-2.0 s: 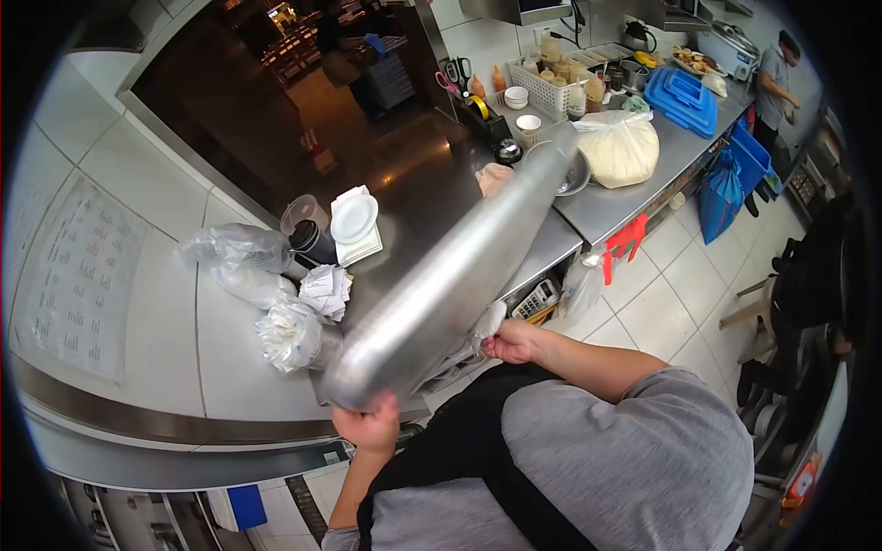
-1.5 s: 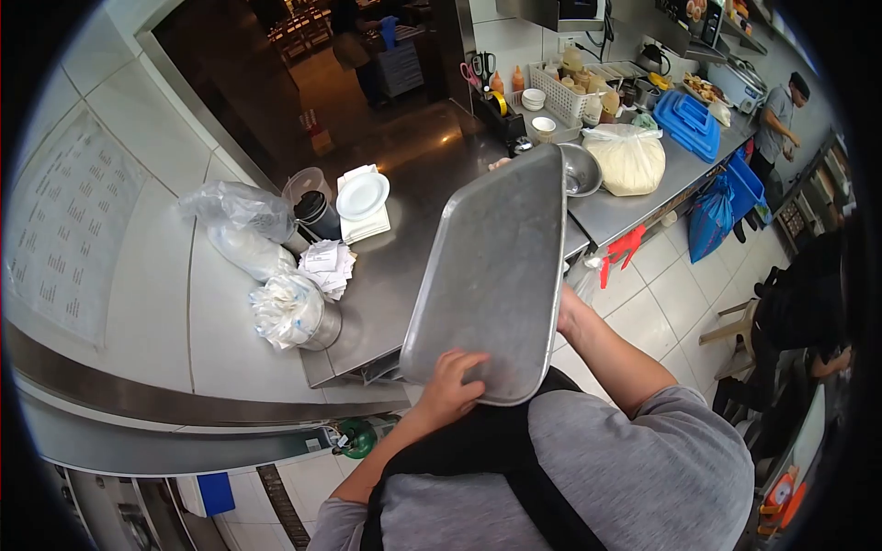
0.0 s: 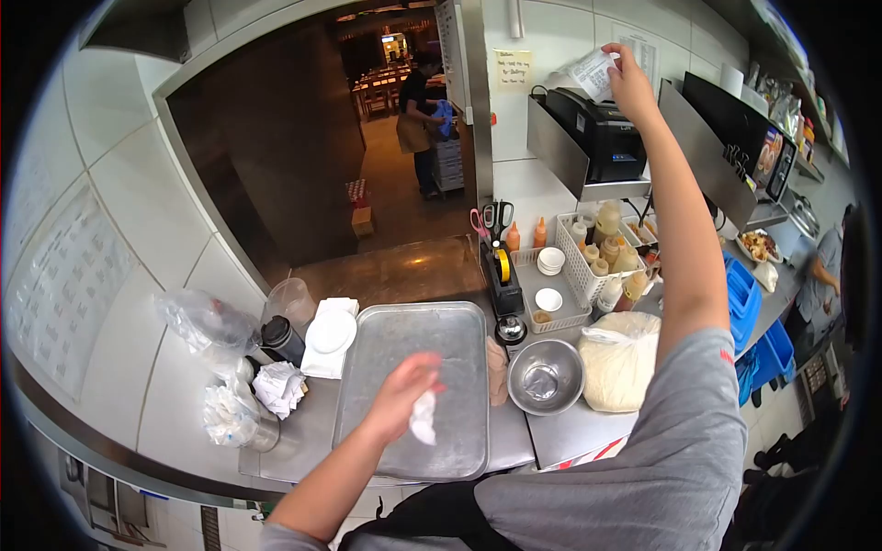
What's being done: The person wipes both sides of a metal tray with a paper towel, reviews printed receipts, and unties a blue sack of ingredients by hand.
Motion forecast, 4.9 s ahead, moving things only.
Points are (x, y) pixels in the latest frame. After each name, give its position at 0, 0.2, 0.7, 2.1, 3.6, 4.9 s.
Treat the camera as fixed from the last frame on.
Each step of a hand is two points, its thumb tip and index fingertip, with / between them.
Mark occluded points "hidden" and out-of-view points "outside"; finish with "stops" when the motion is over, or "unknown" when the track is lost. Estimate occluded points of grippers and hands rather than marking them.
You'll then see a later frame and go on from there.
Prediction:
crumpled white paper towel: (423, 416) (515, 382) (522, 330) (343, 389) (248, 443) (338, 479)
printed receipt: (586, 74) (571, 155) (575, 283) (389, 381) (246, 408) (371, 467)
printed receipt: hidden hidden (515, 248) (322, 329) hidden hidden
printed receipt: hidden (555, 103) (555, 103) (595, 89) hidden hidden
left hand: (433, 375)/(440, 364) (519, 319)/(540, 294) (498, 253)/(535, 248) (312, 334)/(329, 331) (241, 410)/(255, 411) (338, 421)/(389, 464)
right hand: (610, 75)/(605, 54) (596, 144)/(578, 122) (614, 263)/(597, 264) (611, 91)/(614, 79) (287, 296)/(282, 293) (372, 463)/(368, 459)

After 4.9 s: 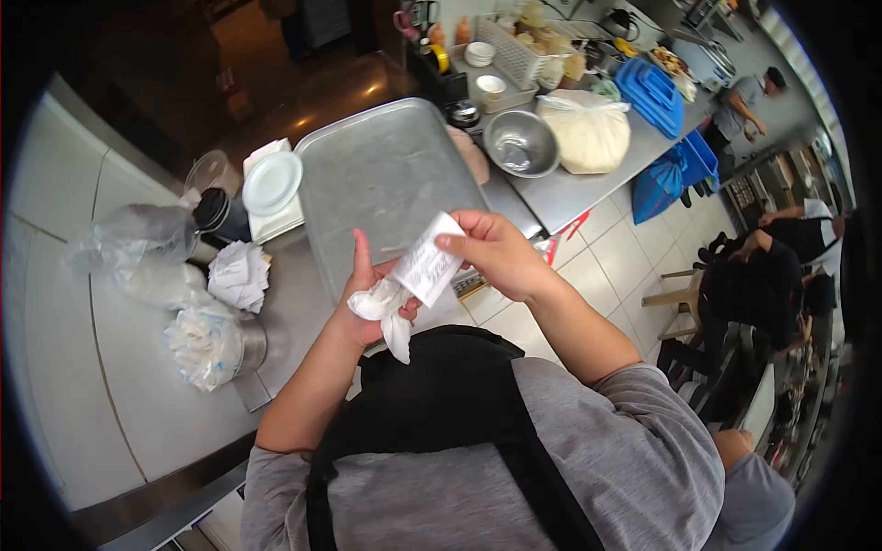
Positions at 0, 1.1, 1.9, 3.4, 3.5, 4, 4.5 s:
crumpled white paper towel: (384, 311) (637, 286) (713, 233) (692, 224) (656, 215) (300, 204) (234, 160)
printed receipt: (429, 259) (676, 272) (729, 253) hidden hidden hidden hidden
printed receipt: hidden hidden (732, 219) (711, 195) (672, 181) (225, 164) (190, 193)
left hand: (353, 230)/(435, 256) (661, 222)/(665, 256) (725, 214)/(721, 224) (699, 201)/(691, 182) (660, 189)/(652, 156) (277, 165)/(245, 160) (215, 137)/(207, 149)
right hand: (442, 238)/(430, 241) (695, 278)/(685, 273) (738, 266)/(733, 274) (707, 339)/(702, 341) (696, 331)/(692, 334) (663, 302)/(662, 303) (640, 301)/(639, 301)

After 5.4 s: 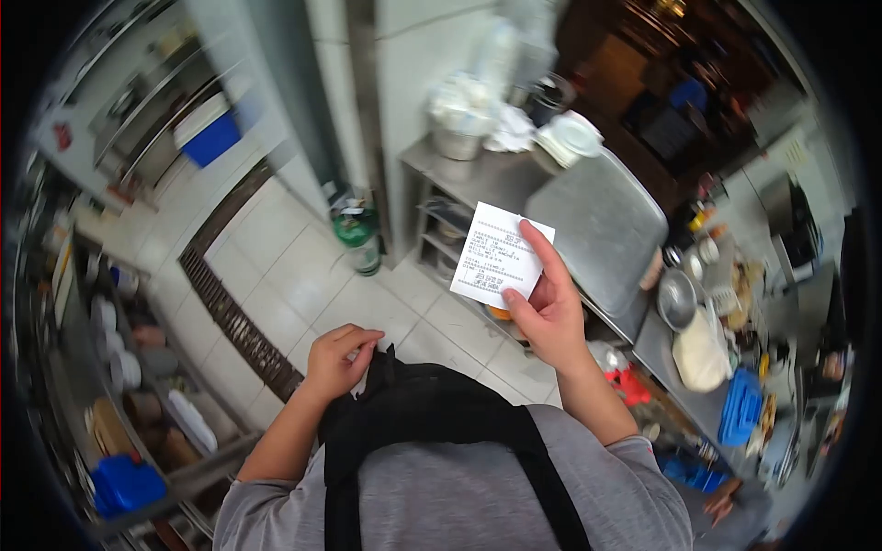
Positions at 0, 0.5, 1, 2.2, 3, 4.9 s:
crumpled white paper towel: (346, 205) (157, 351) (192, 270) hidden (197, 302) hidden
printed receipt: (502, 256) (139, 314) (67, 302) hidden hidden hidden
left hand: (373, 344)/(381, 335) (139, 322)/(145, 311) (67, 311)/(64, 307) unknown
right hand: (505, 298)/(518, 228) (159, 340)/(151, 313) (192, 271)/(195, 273) (219, 257)/(225, 254) (192, 306)/(203, 301) (764, 269)/(769, 271)

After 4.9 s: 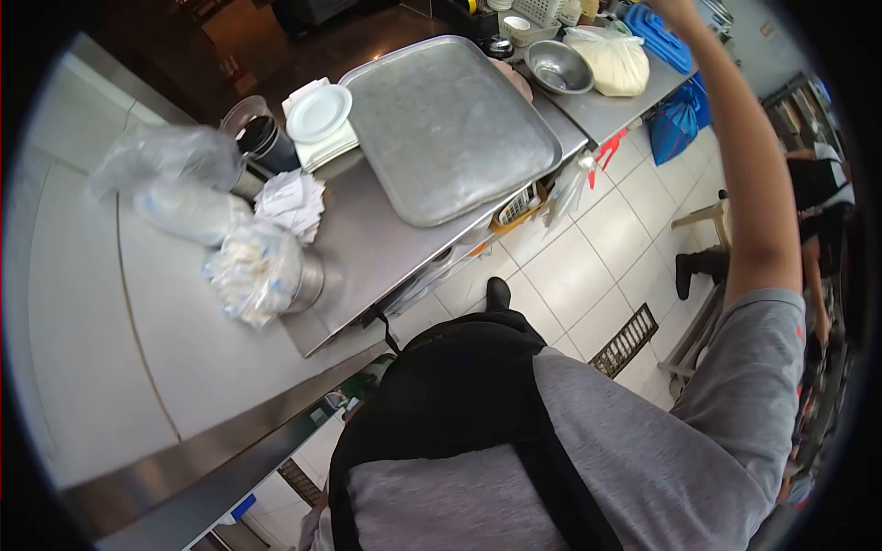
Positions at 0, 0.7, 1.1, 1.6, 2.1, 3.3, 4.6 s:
metal tray: (448, 128) (448, 100) (445, 99) (460, 102) (459, 125) (590, 128) (693, 228)
crumpled white paper towel: hidden (477, 89) (423, 98) (462, 140) hidden hidden hidden
left hand: (369, 393)/(367, 391) (438, 179)/(421, 155) (429, 176)/(428, 157) (415, 186)/(412, 162) (388, 183)/(380, 166) (499, 189)/(485, 164) (687, 175)/(683, 169)
right hand: outside (480, 105)/(468, 100) (433, 108)/(418, 96) (472, 148)/(459, 139) (604, 339)/(607, 335) (654, 371)/(653, 364) (698, 285)/(694, 289)

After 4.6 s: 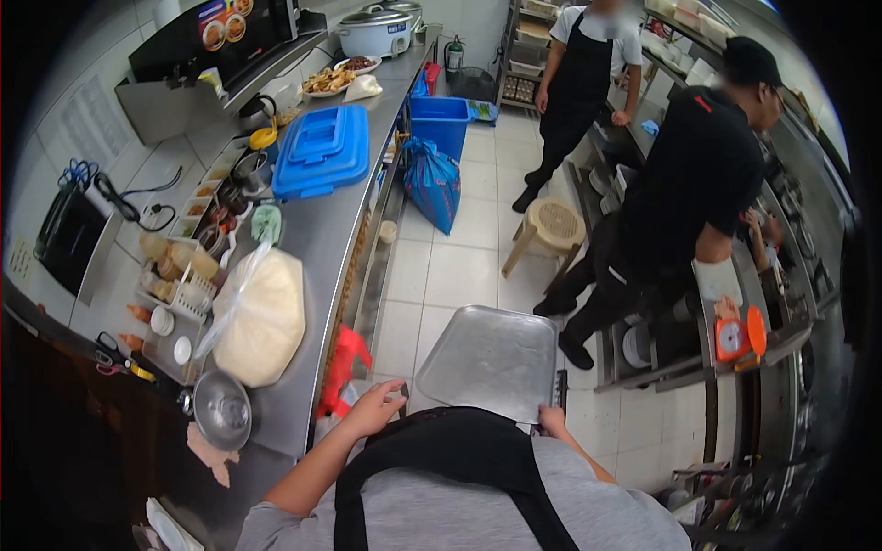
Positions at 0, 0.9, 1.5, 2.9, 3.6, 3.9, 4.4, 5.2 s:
metal tray: (489, 362) (470, 140) (441, 107) stops
stack of blue plastic lids: (321, 149) (321, 149) (321, 149) (329, 129) (363, 99) (402, 77) (480, 46) (526, 37)
left hand: (403, 401)/(401, 382) (415, 127)/(412, 117) (399, 116)/(397, 106) (346, 117)/(329, 109) (366, 116)/(356, 101) (397, 95)/(391, 79) (474, 68)/(475, 54) (487, 51)/(487, 57)
right hand: (540, 406)/(539, 409) (505, 159)/(503, 156) (471, 115)/(475, 112) (414, 126)/(412, 130) (408, 84)/(401, 94) (440, 72)/(431, 81) (522, 61)/(502, 69) (581, 55)/(564, 61)

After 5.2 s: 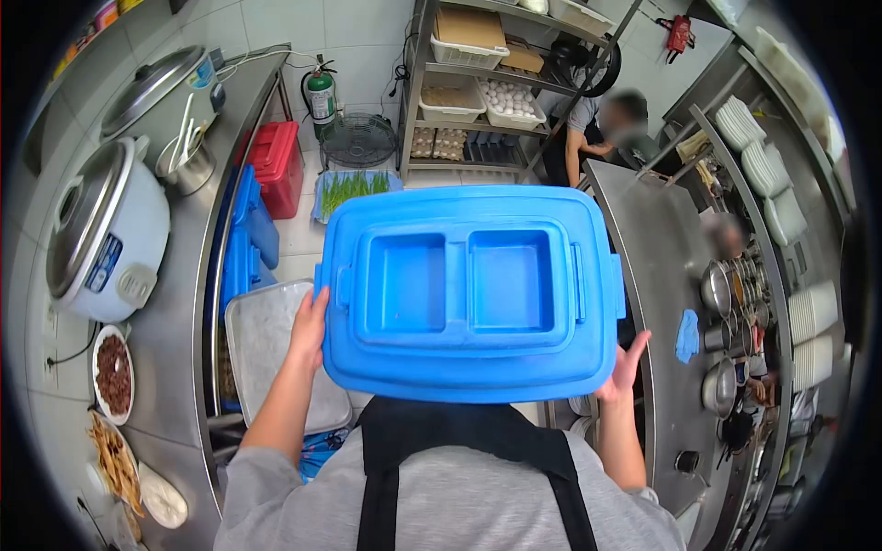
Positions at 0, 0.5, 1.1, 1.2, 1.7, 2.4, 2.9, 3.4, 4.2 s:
stack of blue plastic lids: (469, 292) (517, 131) (489, 76) (477, 76) (468, 91) (464, 97) hidden hidden hidden
left hand: (325, 287)/(333, 284) (365, 170)/(350, 169) (367, 271)/(351, 277) (385, 259)/(371, 265) (463, 334)/(449, 349) (515, 431)/(504, 444) (588, 430)/(591, 442) (636, 406)/(640, 420) (638, 404)/(641, 416)
right hand: (652, 336)/(588, 318) (567, 190)/(556, 188) (498, 116)/(496, 117) (490, 109)/(487, 111) (479, 103)/(472, 115) (444, 258)/(440, 260) (327, 362)/(325, 361) (429, 443)/(418, 440) (483, 400)/(474, 402)

